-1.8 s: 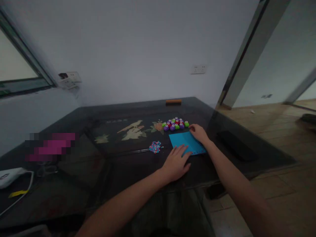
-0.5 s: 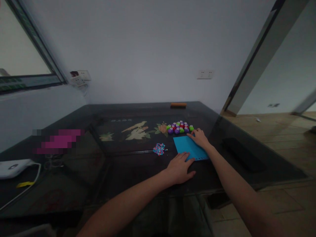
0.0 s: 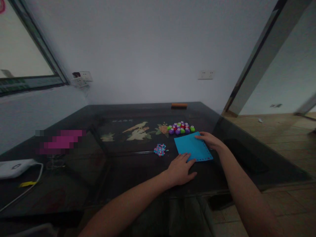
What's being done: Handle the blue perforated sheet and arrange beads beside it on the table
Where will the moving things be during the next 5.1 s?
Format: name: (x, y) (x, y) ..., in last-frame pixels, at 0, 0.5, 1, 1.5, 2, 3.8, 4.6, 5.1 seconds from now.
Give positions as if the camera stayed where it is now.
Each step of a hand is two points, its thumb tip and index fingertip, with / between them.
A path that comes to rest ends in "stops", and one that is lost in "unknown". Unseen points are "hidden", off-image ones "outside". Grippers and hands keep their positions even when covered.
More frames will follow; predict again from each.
blue perforated sheet: (193, 146) (192, 143) (160, 125) (160, 130) stops
right hand: (194, 137)/(194, 135) (196, 139)/(195, 140) (167, 125)/(167, 124) (165, 130)/(166, 126) (165, 131)/(166, 128) (167, 130)/(167, 123) (166, 131)/(166, 125) (175, 124)/(178, 116)

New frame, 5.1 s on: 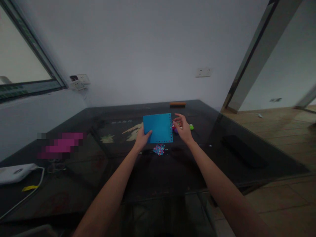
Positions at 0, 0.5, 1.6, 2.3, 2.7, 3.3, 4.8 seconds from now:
right hand: (174, 123)/(176, 115) (173, 124)/(171, 118) (173, 125)/(172, 123) (172, 125)/(171, 126) (172, 126)/(170, 127) (171, 126)/(171, 129) (169, 131)/(170, 134)

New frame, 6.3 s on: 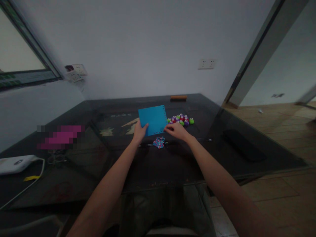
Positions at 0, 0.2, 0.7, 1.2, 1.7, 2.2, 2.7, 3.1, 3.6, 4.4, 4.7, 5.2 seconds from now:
blue perforated sheet: (153, 120) (153, 120) (154, 121) (156, 122) (157, 122) (156, 121) (157, 122) (157, 118) (143, 128) (134, 142) (132, 145) (131, 147)
left hand: (148, 124)/(145, 118) (148, 124)/(146, 118) (148, 124)/(146, 119) (150, 125)/(149, 120) (151, 125)/(149, 120) (150, 124)/(148, 119) (151, 126)/(149, 120) (149, 122)/(147, 116) (134, 127)/(134, 121) (128, 129)/(129, 127) (128, 132)/(129, 131) (127, 134)/(129, 134)
right hand: (165, 130)/(164, 132) (165, 130)/(164, 132) (163, 131)/(162, 133) (161, 134)/(160, 134) (160, 135)/(158, 135) (170, 119)/(171, 115) (169, 126)/(169, 126) (168, 123)/(168, 123) (155, 133)/(158, 133) (149, 141)/(151, 143) (153, 137)/(154, 140) (144, 153)/(144, 150)

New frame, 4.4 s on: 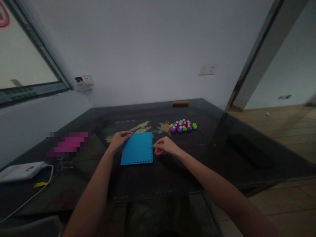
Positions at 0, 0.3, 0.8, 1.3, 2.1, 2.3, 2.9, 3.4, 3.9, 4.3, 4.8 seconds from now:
blue perforated sheet: (138, 148) (136, 151) stops
bunch of colorful owl-shaped beads: (183, 126) (183, 126) (183, 126) (183, 126) (183, 126) (183, 126) (183, 126) (183, 126) (185, 124) (181, 125) (160, 127)
left hand: (132, 135)/(133, 133) (132, 138)/(133, 137) (131, 140)/(133, 140) (131, 141)/(133, 141) (134, 144)/(135, 144) (135, 143)/(136, 144) (136, 138)/(136, 137) (166, 127)/(167, 125) (185, 128)/(182, 121) (180, 127)/(179, 121) (160, 129)/(161, 124)
right hand: (153, 147)/(154, 149) (157, 143)/(158, 146) (148, 159)/(147, 156) (146, 166)/(144, 162) (146, 166)/(144, 162) (146, 167)/(144, 162) (167, 143)/(164, 141) (190, 128)/(191, 121) (183, 132)/(181, 120) (178, 130)/(178, 121) (159, 132)/(160, 122)

